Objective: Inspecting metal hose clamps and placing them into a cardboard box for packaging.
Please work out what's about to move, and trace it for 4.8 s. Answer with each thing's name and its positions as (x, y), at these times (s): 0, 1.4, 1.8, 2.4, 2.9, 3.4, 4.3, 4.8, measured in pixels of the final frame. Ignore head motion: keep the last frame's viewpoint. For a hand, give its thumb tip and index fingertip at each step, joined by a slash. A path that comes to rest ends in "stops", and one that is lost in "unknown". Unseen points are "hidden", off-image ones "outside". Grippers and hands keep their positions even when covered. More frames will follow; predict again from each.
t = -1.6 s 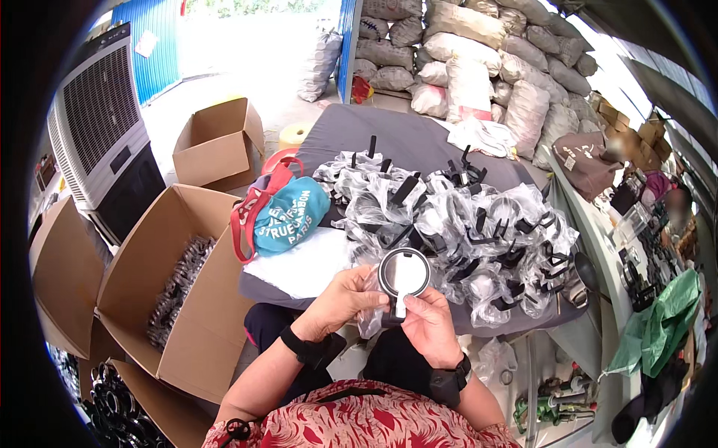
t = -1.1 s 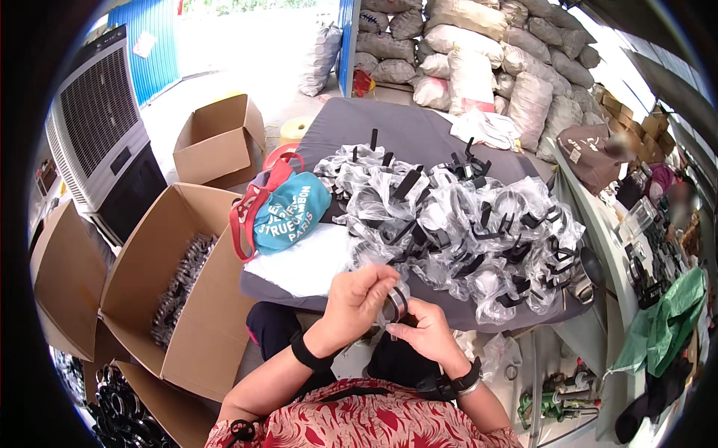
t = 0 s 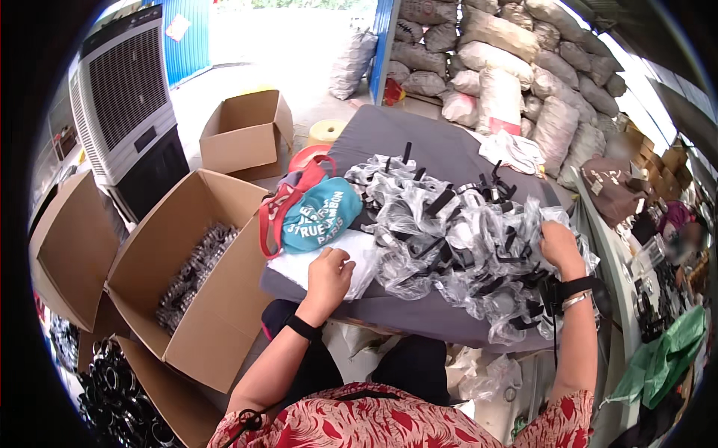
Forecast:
round metal lid with black handle: hidden (486, 172) (484, 131) (396, 308) (429, 292) (413, 305) (501, 221) (446, 154)
clear plastic bag: hidden hidden hidden (347, 262) (371, 280) (387, 307) (484, 249) (450, 164)
left hand: (354, 266)/(346, 264) (344, 276)/(336, 276) (344, 266)/(340, 266) (338, 253)/(334, 254) (369, 281)/(365, 280) (388, 285)/(392, 287) (365, 275)/(348, 269) (350, 273)/(345, 275)
right hand: (546, 235)/(545, 229) (494, 175)/(494, 175) (488, 143)/(486, 136) (408, 317)/(409, 313) (426, 319)/(426, 301) (417, 328)/(414, 308) (497, 244)/(499, 228) (455, 162)/(456, 157)

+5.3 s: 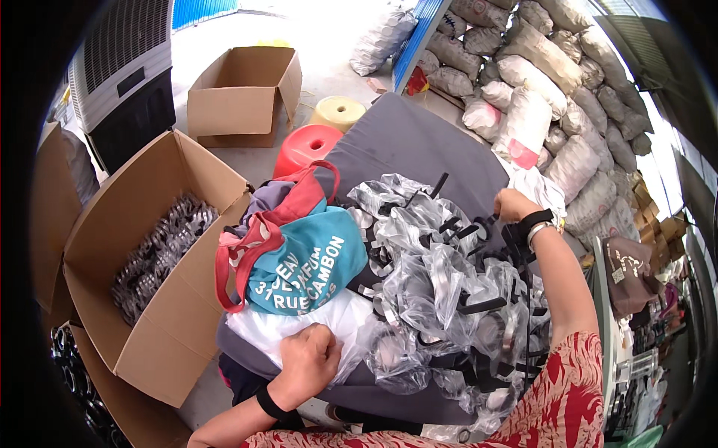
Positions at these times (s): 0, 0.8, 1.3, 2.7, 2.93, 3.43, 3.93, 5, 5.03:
round metal lid with black handle: (494, 220) (538, 171) (415, 391) (399, 410) (397, 415) (422, 391) (527, 380) hidden hidden
clear plastic bag: hidden hidden (340, 312) (359, 406) (362, 412) (414, 408) (507, 400) hidden hidden
left hand: (339, 345)/(329, 346) (341, 333)/(327, 334) (324, 302)/(313, 312) (377, 377)/(378, 386) (368, 367)/(377, 377) outside (362, 377)/(353, 370) (334, 346)/(325, 348) (333, 347)/(324, 349)
right hand: (502, 220)/(497, 213) (538, 185)/(548, 189) (393, 405)/(402, 401) (400, 434)/(396, 409) (403, 437)/(400, 417) (413, 418)/(421, 386) (524, 403)/(519, 387) (480, 214)/(477, 215) (484, 209)/(480, 209)

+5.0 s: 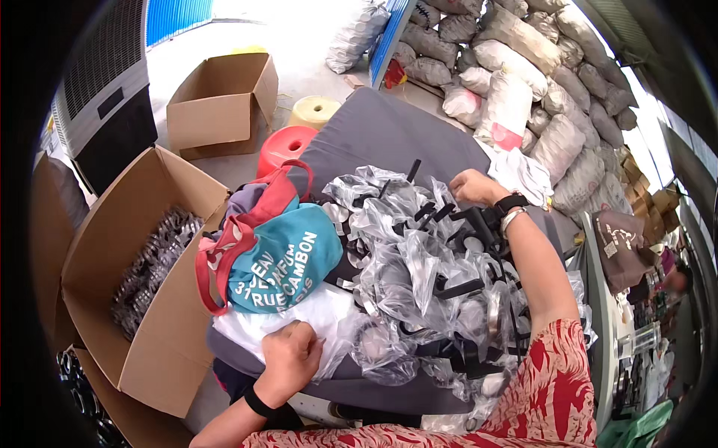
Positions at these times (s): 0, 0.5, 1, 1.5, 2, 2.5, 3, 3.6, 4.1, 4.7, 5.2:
round metal lid with black handle: hidden (480, 236) (509, 177) (500, 316) (348, 311) (391, 406) (384, 386) (380, 396) (452, 346) (419, 369) (579, 318)
clear plastic bag: hidden hidden hidden (319, 326) (307, 347) (355, 391) (368, 382) (365, 392) (431, 367) (408, 396) (554, 341)
left hand: (321, 341)/(312, 343) (323, 340)/(310, 345) (318, 323)/(315, 325) (311, 302)/(301, 319) (299, 325)/(296, 334) (367, 369)/(355, 378) (363, 395)/(356, 398) (380, 410)/(357, 417) outside/(375, 444) (385, 412)/(385, 411) (342, 352)/(324, 349)
right hand: (467, 193)/(464, 193) (485, 237)/(482, 235) (517, 192)/(519, 183) (485, 359)/(489, 344) (332, 324)/(332, 325) (397, 435)/(387, 410) (378, 412)/(386, 404) (373, 411)/(376, 399) (426, 384)/(443, 364) (429, 400)/(423, 374) (540, 363)/(569, 339)

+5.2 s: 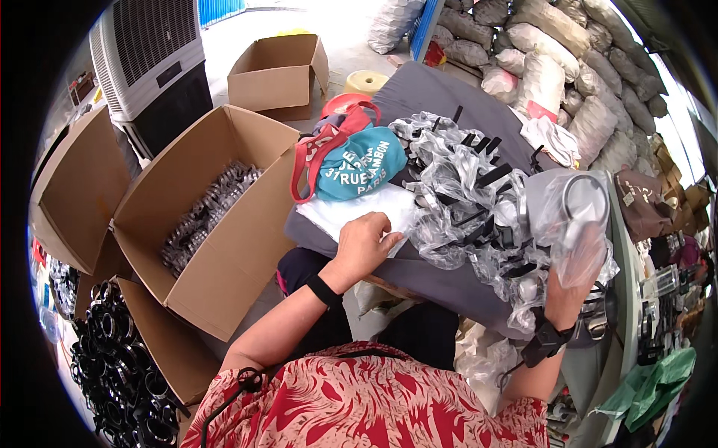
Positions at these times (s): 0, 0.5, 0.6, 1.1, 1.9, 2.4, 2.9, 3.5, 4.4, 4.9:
round metal lid with black handle: (585, 200) (547, 148) (533, 152) hidden hidden hidden hidden hidden hidden hidden
clear plastic bag: (569, 222) (546, 153) (533, 158) hidden hidden hidden hidden hidden hidden hidden
round metal lid with black handle: hidden hidden hidden (524, 175) (534, 132) (493, 211) (438, 277) (441, 250) (514, 224) (555, 129)
clear plastic bag: hidden hidden hidden hidden hidden hidden (381, 224) (411, 261) (499, 249) (551, 144)
left hand: (400, 239)/(385, 237) (383, 237)/(379, 239) (383, 237)/(378, 239) (377, 241)/(369, 237) (376, 237)/(369, 234) (379, 221)/(375, 222) (370, 221)/(363, 223) (421, 243)/(425, 244) (427, 304)/(419, 301) (383, 236)/(377, 235)
right hand: (560, 241)/(581, 222) (551, 151)/(557, 154) (535, 152)/(541, 153) (517, 145)/(513, 143) (539, 143)/(542, 141) (502, 220)/(514, 222) (446, 291)/(448, 282) (434, 284)/(434, 258) (518, 248)/(515, 232) (552, 147)/(552, 144)

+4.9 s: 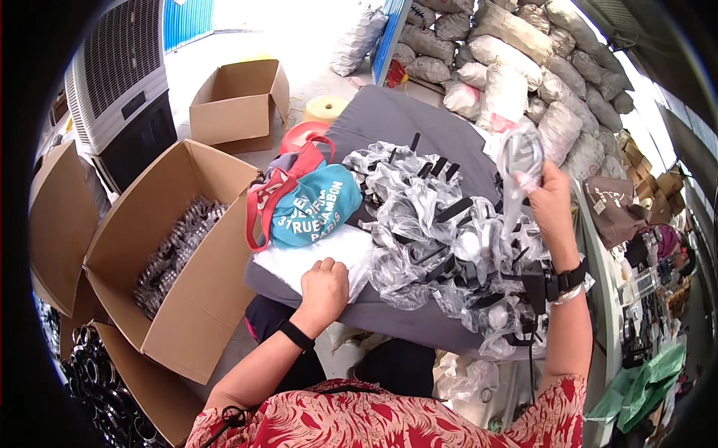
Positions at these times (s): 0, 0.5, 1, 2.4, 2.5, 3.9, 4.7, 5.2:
round metal lid with black handle: hidden hidden (505, 217) (412, 320) (411, 320) (363, 248) (430, 286) (403, 311)
clear plastic bag: hidden hidden hidden (342, 253) (340, 253) (333, 258) (396, 295) (391, 286)
left hand: (347, 277)/(341, 276) (342, 282)/(334, 281) (341, 284)/(334, 282) (335, 255)/(330, 254) (334, 252)/(330, 254) (321, 234)/(318, 245) (398, 271)/(395, 274) (404, 273)/(390, 273)
right hand: (519, 174)/(519, 170) (483, 162)/(478, 156) (501, 219)/(505, 220) (430, 341)/(438, 334) (428, 342)/(437, 333) (354, 262)/(357, 267) (427, 311)/(423, 295) (401, 330)/(409, 323)

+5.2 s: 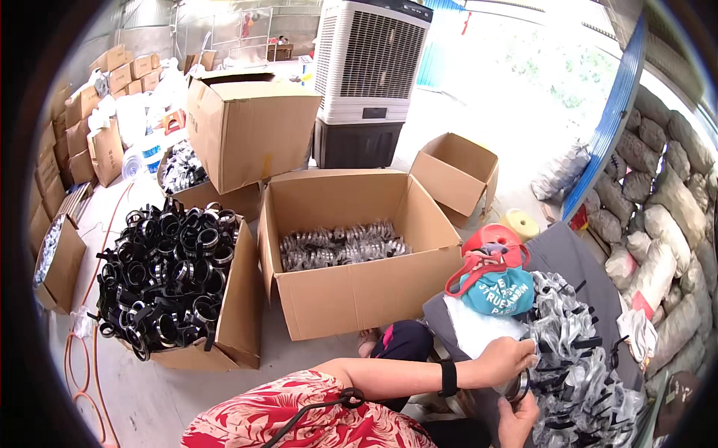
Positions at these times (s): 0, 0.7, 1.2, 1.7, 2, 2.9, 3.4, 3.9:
round metal lid with black handle: (517, 384) (554, 365) (545, 356) (552, 380) (549, 373) (590, 369) hidden hidden
clear plastic bag: (521, 364) (537, 362) (535, 356) (542, 380) (539, 376) (584, 370) hidden hidden
left hand: (535, 359)/(526, 355) (530, 411)/(530, 405) (496, 373)/(503, 372) (498, 408)/(502, 409) (516, 324)/(521, 321) (489, 351)/(486, 348) (482, 351)/(481, 348) (478, 353)/(479, 346)
right hand: (506, 396)/(514, 395) (540, 374)/(548, 365) (539, 375)/(542, 364) (548, 397)/(551, 385) (549, 393)/(549, 381) (603, 364)/(602, 363) (643, 339)/(643, 336) (612, 367)/(610, 370)

